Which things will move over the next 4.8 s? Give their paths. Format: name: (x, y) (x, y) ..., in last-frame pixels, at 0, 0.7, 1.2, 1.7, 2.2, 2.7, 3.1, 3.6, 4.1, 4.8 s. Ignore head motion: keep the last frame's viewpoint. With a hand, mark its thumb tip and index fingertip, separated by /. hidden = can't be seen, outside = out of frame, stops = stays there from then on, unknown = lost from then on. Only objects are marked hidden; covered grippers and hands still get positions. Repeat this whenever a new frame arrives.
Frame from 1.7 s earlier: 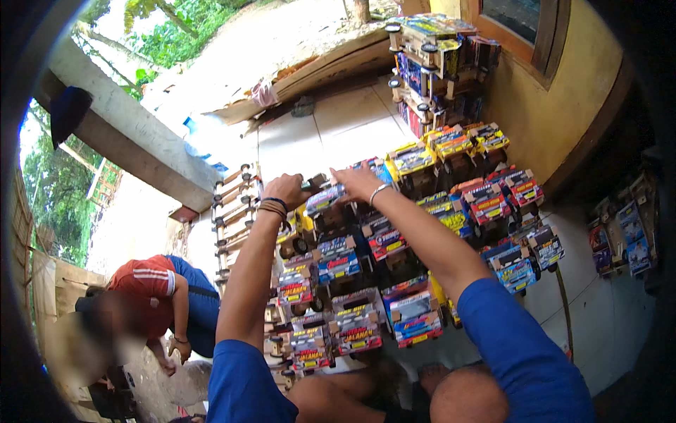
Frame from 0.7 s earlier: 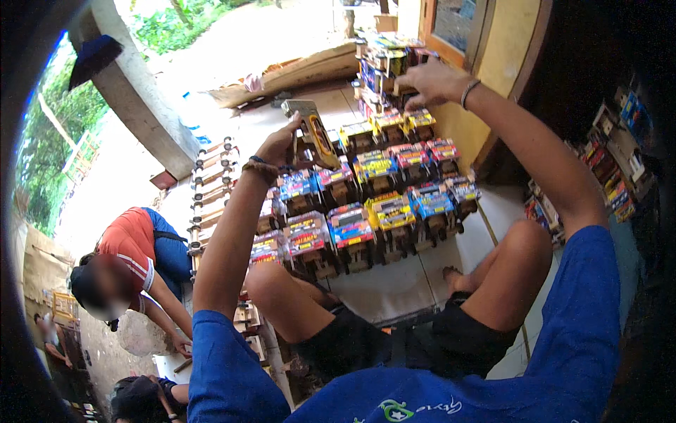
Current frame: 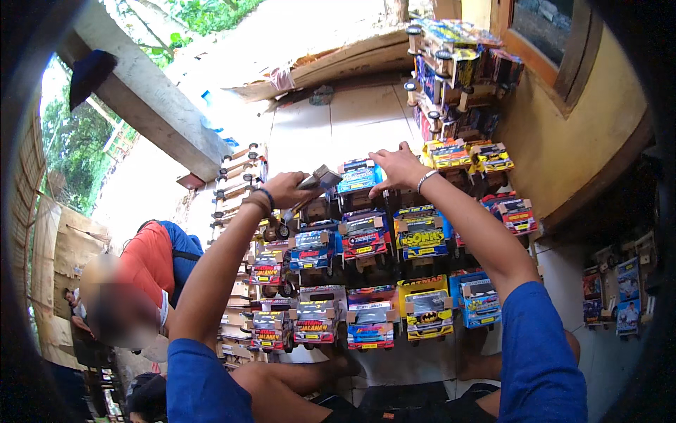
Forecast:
metal staple gun: (315, 187) (337, 171) (344, 172) (346, 174) (345, 174) (346, 175) (347, 175) (322, 174) (321, 177) (319, 179)
left hand: (322, 194)/(304, 189) (347, 183)/(324, 175) (351, 181)/(327, 174) (348, 180)/(330, 175) (346, 181)/(332, 176) (350, 182)/(331, 178) (352, 181)/(330, 176) (327, 183)/(305, 177) (321, 187)/(304, 180) (317, 187)/(300, 180)
right hand: (373, 200)/(373, 158) (364, 197)/(368, 169) (363, 193)/(368, 170) (362, 192)/(366, 170) (363, 191)/(365, 168) (363, 192)/(365, 168) (364, 194)/(366, 165) (348, 206)/(344, 166) (334, 204)/(335, 171) (345, 201)/(343, 159)

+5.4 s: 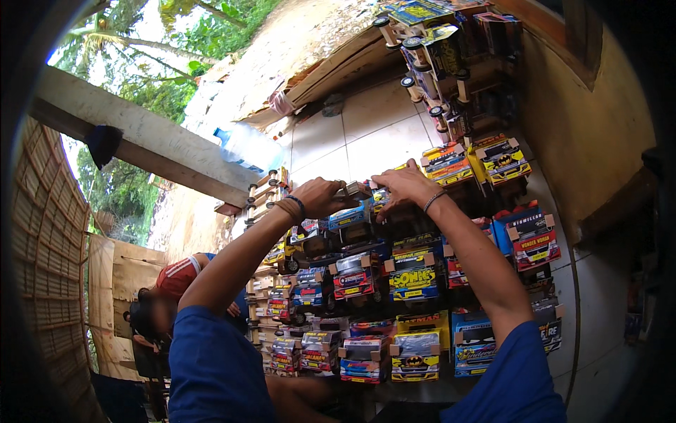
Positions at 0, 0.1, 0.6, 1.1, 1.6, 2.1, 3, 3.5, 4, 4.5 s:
metal staple gun: (353, 195) (354, 192) (358, 190) (357, 191) (358, 191) (356, 191) (384, 179) stops
left hand: (352, 206)/(337, 195) (354, 203)/(340, 193) (359, 203)/(344, 191) (360, 203)/(343, 193) (364, 201)/(349, 195) (354, 202)/(338, 192) (383, 191)/(366, 183) (391, 189)/(360, 192) (399, 186)/(361, 195) (403, 183)/(369, 200)
right hand: (381, 223)/(377, 185) (381, 223)/(376, 186) (380, 223)/(375, 187) (378, 222)/(373, 187) (379, 221)/(373, 187) (402, 215)/(393, 156) (409, 202)/(409, 176) stops

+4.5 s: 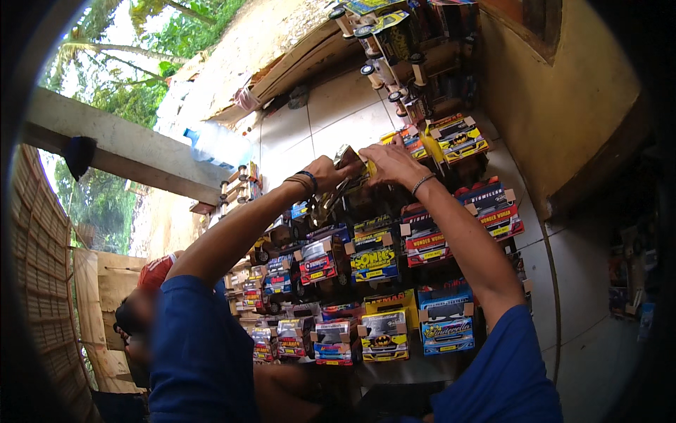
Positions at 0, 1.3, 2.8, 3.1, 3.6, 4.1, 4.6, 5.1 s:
metal staple gun: (344, 169) (365, 154) (363, 135) (385, 137) (392, 139) stops
left hand: (361, 168)/(330, 187) (367, 164)/(350, 153) (366, 150)/(342, 141) (384, 150)/(360, 143) (398, 153)/(369, 146) (398, 151)/(370, 148) (407, 148)/(370, 153) (407, 148)/(376, 156)
right hand: (369, 182)/(366, 158) (381, 183)/(383, 145) (413, 173)/(407, 119) (411, 159)/(408, 128) (415, 159)/(412, 134) stops

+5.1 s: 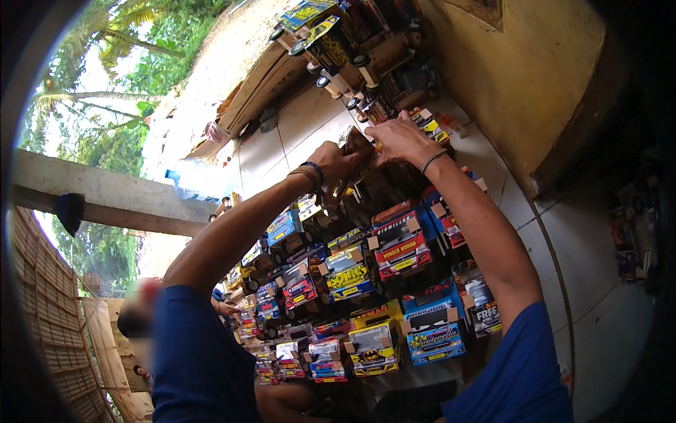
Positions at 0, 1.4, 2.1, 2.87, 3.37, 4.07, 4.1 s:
metal staple gun: (354, 153) (378, 135) stops
left hand: (367, 157)/(339, 170) (384, 154)/(357, 145) (385, 153)/(352, 144) (385, 151)/(356, 148) (385, 152)/(349, 145) (385, 152)/(345, 147) (385, 152)/(344, 147)
right hand: (382, 164)/(373, 139) (409, 174)/(391, 132) stops

